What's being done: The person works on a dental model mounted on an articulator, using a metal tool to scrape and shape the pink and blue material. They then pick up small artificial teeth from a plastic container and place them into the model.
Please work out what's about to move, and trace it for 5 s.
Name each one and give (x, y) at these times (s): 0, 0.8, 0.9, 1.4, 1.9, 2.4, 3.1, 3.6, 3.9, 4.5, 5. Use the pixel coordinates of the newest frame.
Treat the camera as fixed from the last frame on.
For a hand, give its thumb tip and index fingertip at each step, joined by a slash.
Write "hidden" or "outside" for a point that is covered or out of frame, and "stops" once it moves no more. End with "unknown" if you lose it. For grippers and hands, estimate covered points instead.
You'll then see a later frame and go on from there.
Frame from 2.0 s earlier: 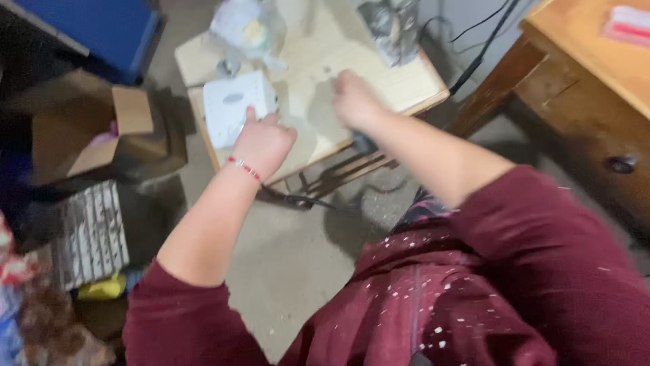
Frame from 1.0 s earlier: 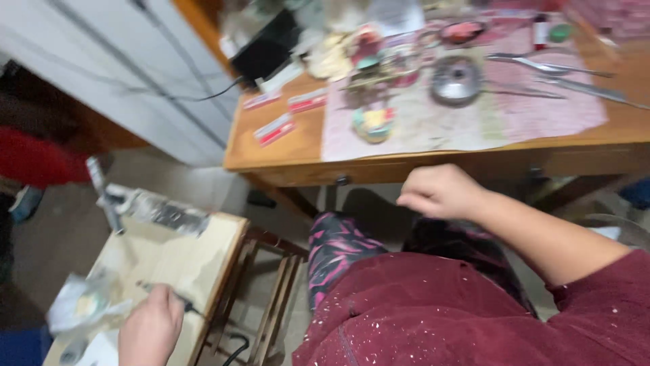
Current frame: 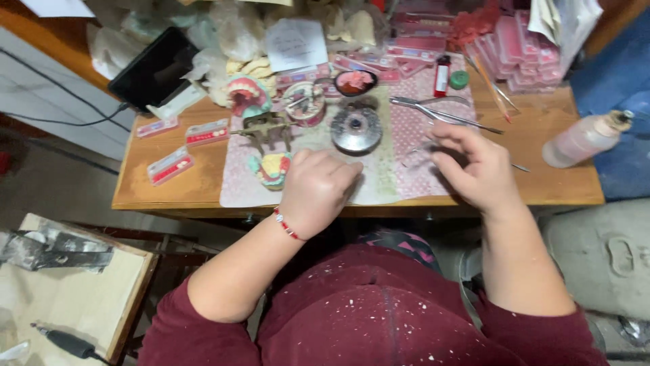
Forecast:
dental models on brass articulator: (263, 130) (260, 137) (262, 136) (273, 168) (292, 191) (284, 193) stops
metal wax carving tool: (447, 150) (394, 121) (393, 123) (390, 123) (395, 104) (354, 134) (339, 155) (333, 154) (337, 159) (337, 154) (333, 151)
left hand: (358, 170)/(358, 172) (243, 109)/(236, 85) (241, 107)/(234, 85) (261, 122)/(259, 102) (302, 152)/(313, 139) (298, 154)/(312, 146) (296, 156)/(308, 151) stops
right hand: (433, 157)/(432, 133) (404, 114)/(388, 117) (404, 116)/(389, 119) (409, 118)/(394, 121) (401, 97)/(391, 99) (377, 139)/(363, 139) (360, 165)/(354, 164) (355, 166)/(348, 165) (353, 172)/(348, 170) (360, 167)/(352, 164) (357, 162)/(349, 160)

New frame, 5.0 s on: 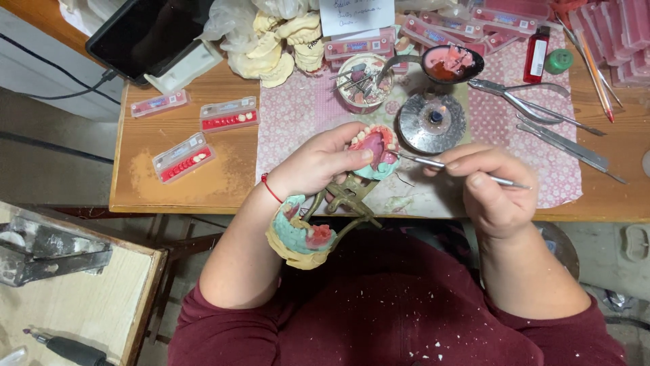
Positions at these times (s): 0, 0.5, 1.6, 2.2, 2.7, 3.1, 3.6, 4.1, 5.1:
metal wax carving tool: (457, 169) (467, 175) (507, 133) (462, 175) (457, 177) (460, 175) (464, 178) (460, 175) (515, 137)
right hand: (472, 178)/(453, 171) (476, 184)/(457, 178) (526, 131)/(501, 127) (470, 183)/(451, 174) (467, 186)/(447, 181) (473, 184)/(452, 178) (473, 184)/(454, 179) (469, 185)/(449, 173) (525, 141)/(505, 128)

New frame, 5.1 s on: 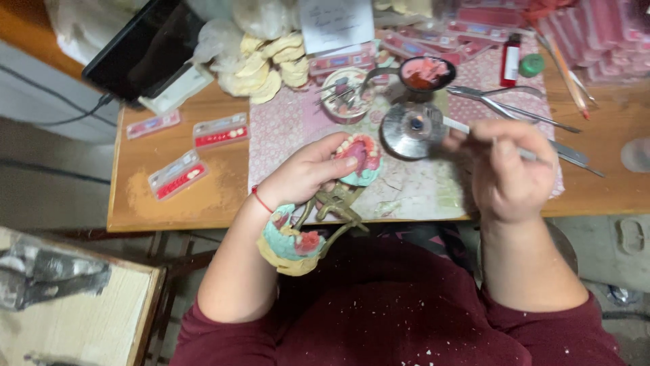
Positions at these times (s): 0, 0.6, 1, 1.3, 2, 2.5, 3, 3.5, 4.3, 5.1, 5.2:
dental models on brass articulator: (325, 203) (325, 205) (332, 173) (324, 149) (336, 152) (298, 148) (293, 148) (295, 146) (290, 142) (336, 176) (347, 184)
metal wax carving tool: (485, 138) (529, 122) (490, 145) stops
left hand: (357, 161)/(356, 162) (351, 154)/(363, 138) (325, 127)/(329, 102) (294, 113)/(285, 85) (307, 141)/(282, 112) (306, 155)/(284, 126) (302, 155)/(280, 124) (302, 155)/(280, 124) (297, 150)/(275, 121) (317, 152)/(296, 110) (328, 181)/(321, 118)
right hand: (497, 141)/(479, 130) (529, 140)/(513, 106) (489, 147)/(480, 143) (428, 178)/(424, 168) (422, 164)/(422, 153) (313, 149)/(306, 141) (300, 152)/(297, 140) (297, 151)/(302, 143) (293, 150)/(296, 135) (352, 248)/(372, 157) (358, 240)/(381, 149)

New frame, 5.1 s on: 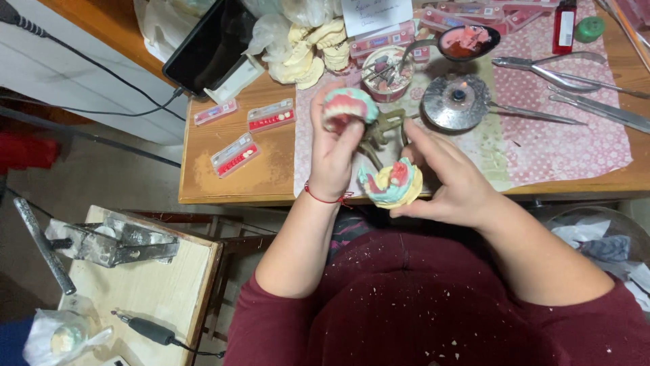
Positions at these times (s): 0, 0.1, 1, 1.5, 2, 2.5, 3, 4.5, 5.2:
dental models on brass articulator: (374, 142) (384, 149) (415, 154) (408, 145) (408, 145) (396, 145) (390, 143) (367, 137) (383, 120)
metal wax carving tool: (536, 114) (536, 114) (536, 114) (536, 114) (536, 114) (536, 114) (538, 115) (576, 77) (563, 78)
left hand: (355, 119)/(336, 83) (365, 142)/(359, 88) (430, 203)/(403, 118) (430, 185)/(389, 106) (429, 181)/(392, 107) (419, 182)/(376, 109) (407, 183)/(369, 115) (390, 180)/(324, 125) (405, 157)/(352, 105)
right hand: (389, 214)/(408, 122) (396, 206)/(418, 116) (415, 207)/(430, 117) (411, 189)/(435, 131) (413, 181)/(430, 135) (426, 185)/(468, 117) (554, 120)/(549, 125) (576, 66)/(543, 66) (583, 67)/(551, 68)

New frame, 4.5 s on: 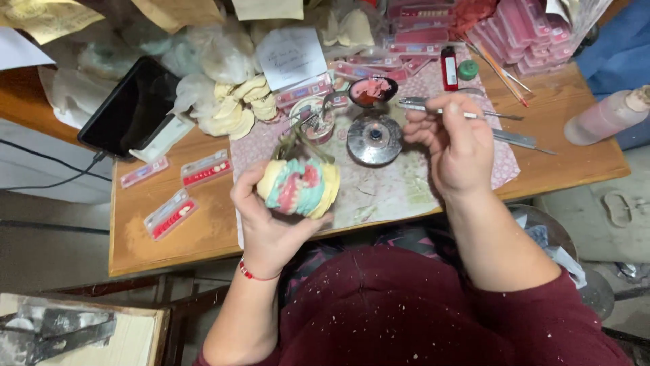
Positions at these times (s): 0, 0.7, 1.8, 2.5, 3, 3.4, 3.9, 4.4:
dental models on brass articulator: (299, 180) (311, 164) (314, 171) stops
metal wax carving tool: (457, 112) (450, 112) (388, 170) (393, 174) (422, 152) (427, 126) (429, 129) (392, 180)
left hand: (328, 216)/(256, 175) (337, 194)/(277, 154) (342, 203)/(284, 159) (339, 200)/(285, 161) (343, 205)/(283, 161) (340, 202)/(278, 160) stops
right hand: (454, 104)/(432, 104) (461, 103)/(440, 105) (404, 164)/(390, 165) (410, 170)/(396, 170) (430, 146)/(412, 144) (432, 115)/(420, 122) (431, 118)/(422, 124) (404, 185)/(383, 179)

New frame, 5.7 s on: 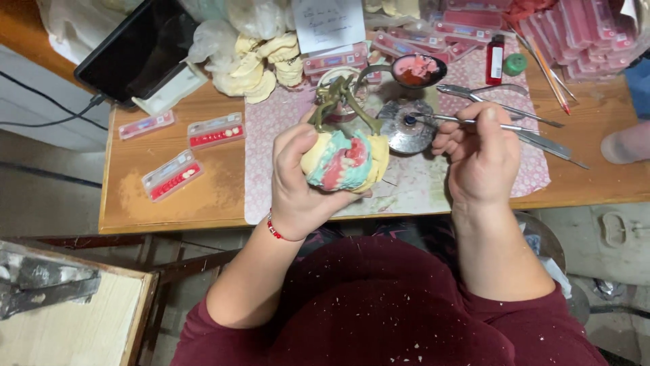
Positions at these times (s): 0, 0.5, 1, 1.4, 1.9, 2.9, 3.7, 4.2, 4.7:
metal wax carving tool: (472, 122) (474, 122) (463, 138) (425, 155) (423, 161) (431, 158) (427, 164) (476, 145) (500, 104)
right hand: (488, 110)/(465, 115) (487, 109)/(465, 114) (482, 131)/(461, 131) (445, 147)/(426, 148) (442, 155)/(422, 156) (450, 150)/(431, 152) (445, 161)/(427, 160) (482, 141)/(465, 136) (500, 92)/(491, 95)

